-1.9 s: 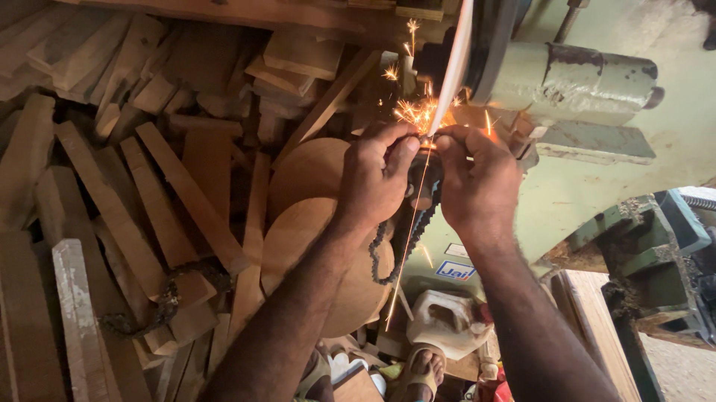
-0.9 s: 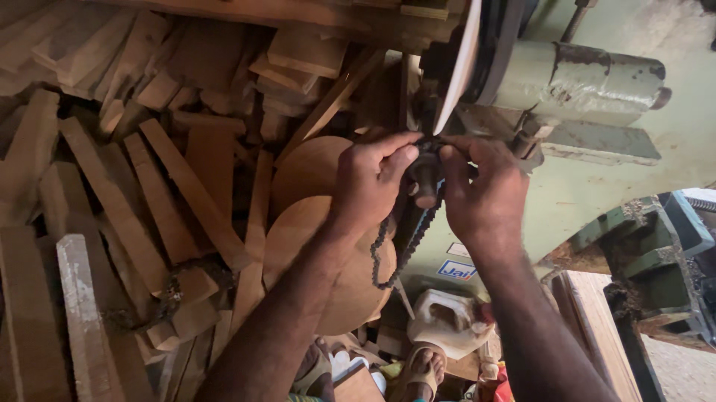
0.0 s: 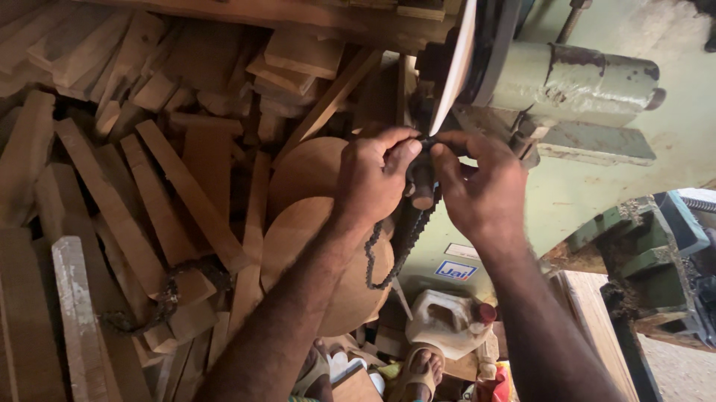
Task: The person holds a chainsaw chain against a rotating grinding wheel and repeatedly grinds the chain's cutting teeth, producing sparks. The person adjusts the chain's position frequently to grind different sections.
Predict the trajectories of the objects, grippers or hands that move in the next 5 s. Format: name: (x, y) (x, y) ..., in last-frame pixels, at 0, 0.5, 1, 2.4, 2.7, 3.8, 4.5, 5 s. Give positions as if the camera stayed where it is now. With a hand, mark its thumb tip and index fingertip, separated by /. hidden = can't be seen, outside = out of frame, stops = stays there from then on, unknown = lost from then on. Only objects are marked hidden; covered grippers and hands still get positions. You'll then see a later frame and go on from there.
right hand: (439, 150)/(446, 137) (442, 144)/(446, 135) (453, 144)/(451, 128) (442, 148)/(447, 137) (445, 146)/(452, 135) (445, 153)/(451, 145) (442, 150)/(449, 137) (439, 149)/(447, 138)

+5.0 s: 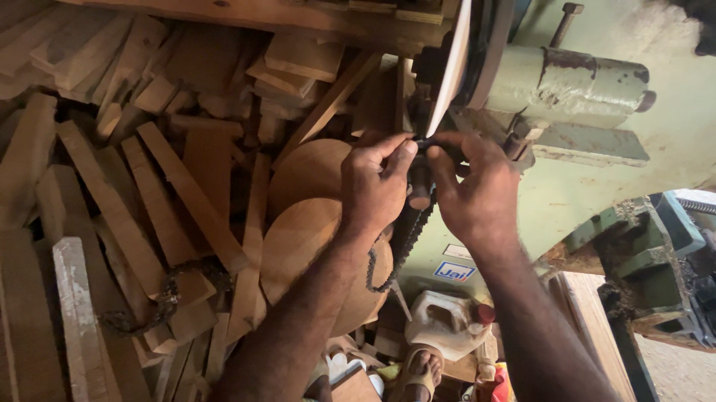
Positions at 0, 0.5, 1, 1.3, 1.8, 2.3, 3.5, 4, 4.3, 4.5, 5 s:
left hand: (412, 143)/(416, 135) (414, 141)/(417, 132) (416, 140)/(413, 140) (418, 146)/(422, 137) (347, 265)/(339, 244) (336, 371)/(335, 358) (328, 349)/(319, 342) (336, 401)/(322, 394) (339, 359)/(335, 340) (335, 266)/(332, 243) (403, 167)/(401, 151)
right hand: (437, 151)/(444, 140) (440, 142)/(446, 136) (448, 139)/(448, 131) (444, 148)/(448, 138) (527, 331)/(536, 312) (532, 400)/(540, 383) outside outside/(527, 397) outside/(540, 399) (512, 373)/(525, 352) (447, 168)/(456, 150)

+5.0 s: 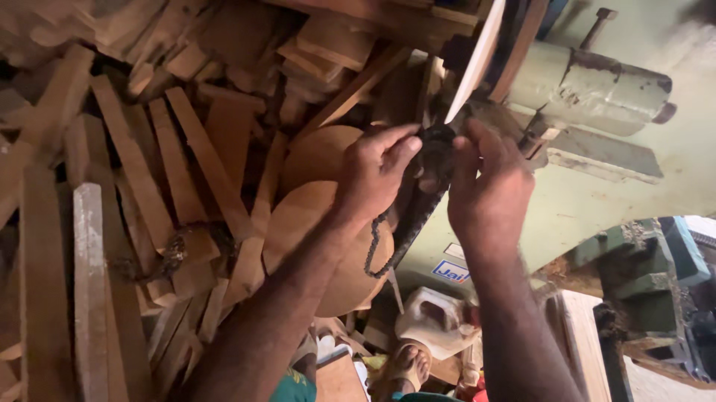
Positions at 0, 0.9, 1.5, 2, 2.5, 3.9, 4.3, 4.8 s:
dark chainsaw chain loop: (421, 214) (419, 226) stops
left hand: (415, 142)/(414, 127) (428, 142)/(430, 134) (428, 139)/(430, 131) (428, 141)/(430, 135) (425, 153)/(425, 140) (428, 135)/(427, 125) stops
right hand: (460, 141)/(469, 125) (454, 146)/(459, 137) (453, 141)/(457, 135) (454, 143)/(458, 137) (460, 156)/(468, 142) (451, 139)/(458, 137) (454, 141)/(458, 135) (453, 145)/(458, 136)

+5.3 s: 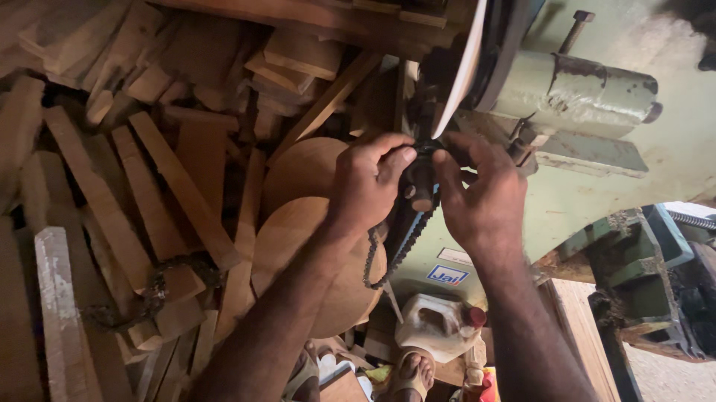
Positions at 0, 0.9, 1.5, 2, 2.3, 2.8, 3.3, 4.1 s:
left hand: (412, 151)/(413, 140) (422, 146)/(423, 136) (425, 141)/(426, 135) (424, 146)/(428, 131) (412, 156)/(412, 138) (419, 143)/(419, 132) (425, 143)/(416, 138) (416, 152)/(415, 134)
right hand: (441, 154)/(452, 139) (446, 151)/(452, 142) (449, 147)/(455, 141) (451, 154)/(457, 146) (450, 157)/(458, 139) (446, 148)/(453, 141) (451, 141)/(455, 137) (448, 154)/(455, 146)

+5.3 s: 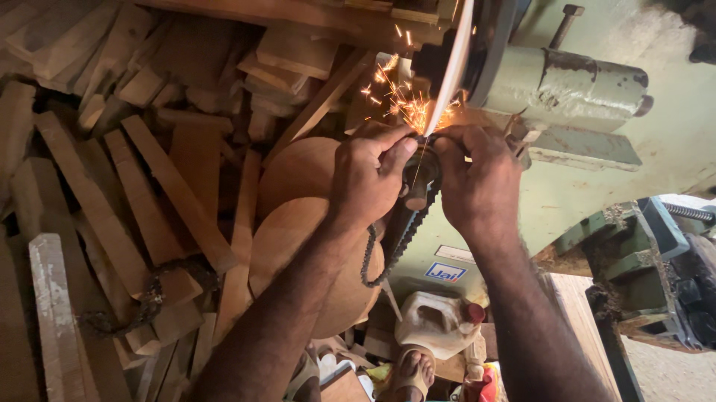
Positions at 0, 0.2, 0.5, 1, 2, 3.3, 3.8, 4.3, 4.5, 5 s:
left hand: (412, 140)/(413, 128) (412, 139)/(414, 128) (414, 138)/(416, 128) (409, 156)/(410, 134) (416, 138)/(416, 131) (418, 143)/(417, 134) (407, 156)/(406, 135) (415, 146)/(416, 134) stops

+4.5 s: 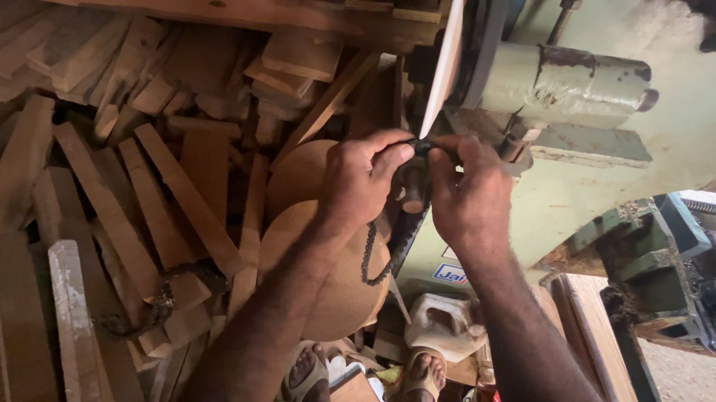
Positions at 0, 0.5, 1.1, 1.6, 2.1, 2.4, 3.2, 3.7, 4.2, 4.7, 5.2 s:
left hand: (410, 148)/(410, 136) (408, 150)/(411, 139) (411, 144)/(413, 134) (411, 144)/(411, 132) (408, 147)/(411, 137) (406, 153)/(406, 135) (406, 142)/(405, 133) (406, 140)/(399, 147) (406, 146)/(408, 137) (323, 260)/(318, 240) (263, 375)/(269, 374)
right hand: (436, 152)/(441, 144) (435, 152)/(438, 141) (436, 146)/(440, 137) (438, 142)/(439, 138) (436, 147)/(439, 140) (442, 153)/(447, 140) (434, 140)/(441, 135) (436, 136)/(438, 132) (438, 148)/(441, 139) (508, 305)/(518, 286) outside

